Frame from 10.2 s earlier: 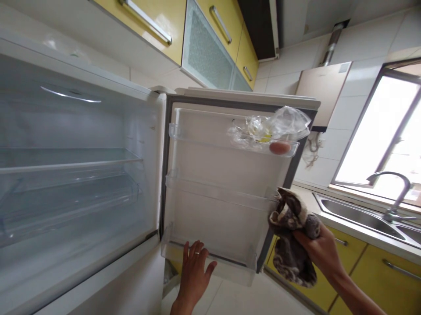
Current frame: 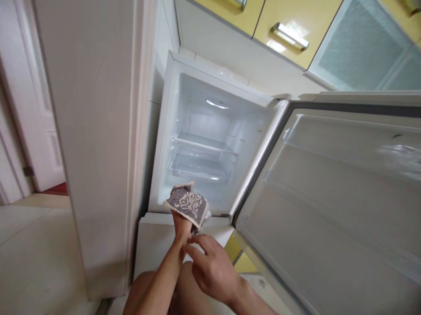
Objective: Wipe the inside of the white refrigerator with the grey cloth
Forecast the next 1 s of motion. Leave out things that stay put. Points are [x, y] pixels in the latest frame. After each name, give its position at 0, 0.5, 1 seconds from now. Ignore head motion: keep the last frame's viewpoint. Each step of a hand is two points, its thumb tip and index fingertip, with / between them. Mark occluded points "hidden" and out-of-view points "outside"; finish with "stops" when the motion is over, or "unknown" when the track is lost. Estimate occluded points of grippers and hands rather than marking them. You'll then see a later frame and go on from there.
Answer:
right hand: [197, 270]/[179, 252] [176, 240]/[167, 219] [172, 229]/[173, 200]

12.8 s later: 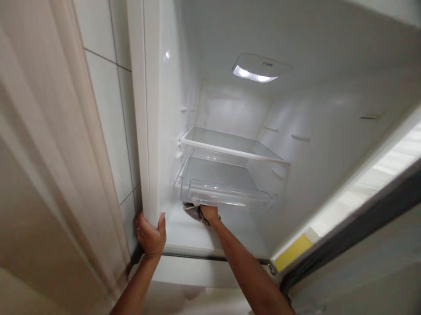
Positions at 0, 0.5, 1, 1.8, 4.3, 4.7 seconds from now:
grey patterned cloth: hidden [187, 243] [223, 290] outside hidden [186, 174]
left hand: [165, 213]/[142, 211] [161, 218]/[145, 209] outside/[181, 314] unknown

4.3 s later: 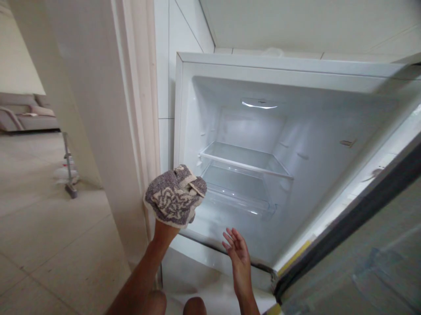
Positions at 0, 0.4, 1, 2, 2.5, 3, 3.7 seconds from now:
grey patterned cloth: hidden [198, 177] [224, 180] [253, 188] [241, 172] [230, 172] [210, 173]
right hand: [230, 246]/[233, 233] [234, 233]/[236, 230] [239, 211]/[241, 200] [237, 218]/[239, 198] [236, 218]/[239, 197] [235, 217]/[239, 197] [231, 217]/[238, 198]

